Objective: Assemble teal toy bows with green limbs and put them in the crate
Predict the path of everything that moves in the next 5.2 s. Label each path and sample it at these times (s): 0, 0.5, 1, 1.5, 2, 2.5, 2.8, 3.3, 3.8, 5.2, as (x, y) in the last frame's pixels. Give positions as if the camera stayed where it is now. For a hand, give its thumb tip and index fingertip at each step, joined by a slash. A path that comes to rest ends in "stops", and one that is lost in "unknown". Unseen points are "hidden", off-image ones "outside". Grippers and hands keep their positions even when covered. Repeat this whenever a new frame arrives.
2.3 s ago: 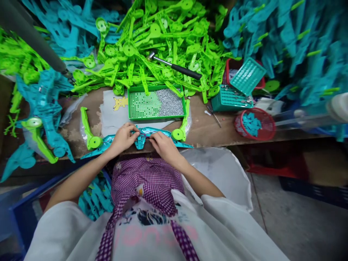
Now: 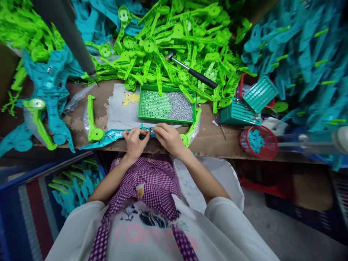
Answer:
left hand: (149, 131)/(145, 136) (146, 131)/(141, 132) (147, 135)/(147, 135) (149, 137)/(150, 138) (148, 136)/(149, 136) (149, 132)/(148, 127) (148, 134)/(146, 126) (149, 132)/(151, 127) (148, 131)/(156, 122) (150, 133)/(159, 137)
right hand: (155, 132)/(151, 129) (150, 133)/(146, 130) (150, 130)/(149, 131) (152, 130)/(152, 132) (151, 129)/(152, 130) (150, 129)/(151, 132) (149, 132)/(150, 130) (152, 132)/(150, 130) (172, 134)/(170, 133) (167, 137)/(165, 133)

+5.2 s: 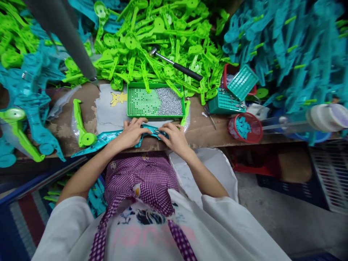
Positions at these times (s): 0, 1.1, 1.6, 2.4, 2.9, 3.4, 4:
left hand: (142, 132)/(152, 135) (140, 132)/(152, 134) (140, 132)/(151, 134) (140, 130)/(151, 128) (135, 134)/(149, 127) (138, 128)/(151, 124) (136, 129)/(148, 127)
right hand: (159, 134)/(157, 130) (161, 134)/(161, 131) (160, 130)/(161, 131) (161, 136)/(159, 133) (160, 134)/(157, 132) (160, 131)/(157, 128) (307, 33)/(319, 20)

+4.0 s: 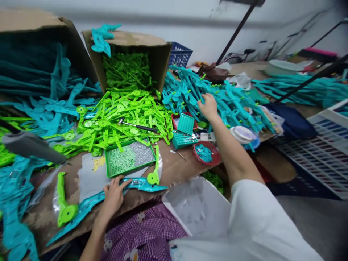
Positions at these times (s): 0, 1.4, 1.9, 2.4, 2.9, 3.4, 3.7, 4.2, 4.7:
teal plastic bow cover shell: hidden (234, 80) (191, 128) (157, 165) (112, 192) (114, 193) (115, 193) (108, 193) (108, 182)
left hand: (118, 186)/(131, 179) (118, 185)/(129, 177) (152, 164)/(138, 142) (102, 186)/(107, 171) (69, 221)/(72, 204) (65, 226)/(69, 211) (64, 227)/(68, 211) (72, 224)/(56, 207) (128, 173)/(136, 159)
right hand: (197, 101)/(199, 95) (188, 100)/(187, 102) unknown

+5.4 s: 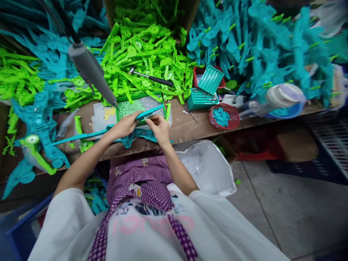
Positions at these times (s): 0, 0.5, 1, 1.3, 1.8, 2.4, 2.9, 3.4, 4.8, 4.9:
teal plastic bow cover shell: (115, 127) (113, 128) (113, 129) (112, 130) (113, 129) (114, 129) (100, 135) (120, 166) (142, 147) (142, 147)
left hand: (139, 121)/(144, 113) (137, 121)/(142, 113) (137, 123)/(141, 114) (137, 123)/(142, 113) (136, 121)/(143, 112) (131, 126)/(145, 117) (128, 123)/(132, 112) (134, 145)/(136, 139) (145, 147)/(143, 137) (145, 147)/(143, 137)
right hand: (145, 119)/(149, 118) (148, 118)/(149, 117) (147, 120)/(149, 122) (146, 120)/(148, 122) (147, 117)/(149, 120) (164, 117)/(161, 112) (144, 129)/(142, 130) (146, 128)/(150, 127) (146, 141)/(147, 141) (146, 141)/(147, 141)

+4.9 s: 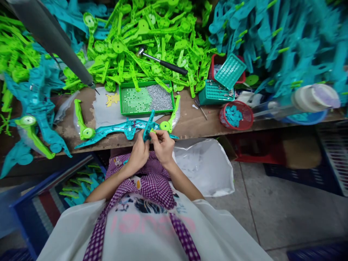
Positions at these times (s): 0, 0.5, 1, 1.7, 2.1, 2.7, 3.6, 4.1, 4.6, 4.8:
teal plastic bow cover shell: (146, 139) (148, 137) (152, 135) (121, 113) (125, 129) (126, 129) (128, 129) (127, 129) (129, 127) (129, 127)
left hand: (149, 140)/(147, 129) (152, 141)/(150, 130) (152, 141)/(152, 129) (158, 117)/(170, 106) (78, 143)/(76, 130) (85, 142)/(88, 133) (89, 144)/(88, 135) (100, 140)/(95, 126) (123, 131)/(125, 121) (122, 130)/(126, 121)
right hand: (151, 134)/(152, 133) (154, 134)/(153, 133) (174, 118)/(173, 111) (163, 109)/(168, 116) (169, 124)/(172, 125) (164, 127)/(167, 124) (165, 135)/(162, 128) (162, 130)/(159, 125) (156, 142)/(153, 140) (141, 145)/(137, 135)

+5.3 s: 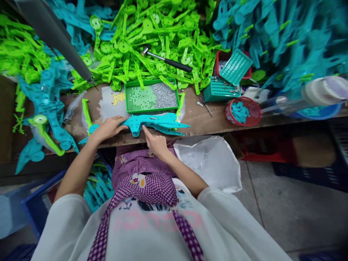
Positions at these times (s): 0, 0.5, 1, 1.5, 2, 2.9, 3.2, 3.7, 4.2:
right hand: (147, 137)/(143, 127) (146, 131)/(143, 125) (143, 126)/(145, 123) (148, 118)/(146, 117) (148, 120)/(147, 117) (151, 124)/(150, 120) (175, 124)/(174, 119) (174, 130)/(174, 127) (174, 138)/(173, 132)

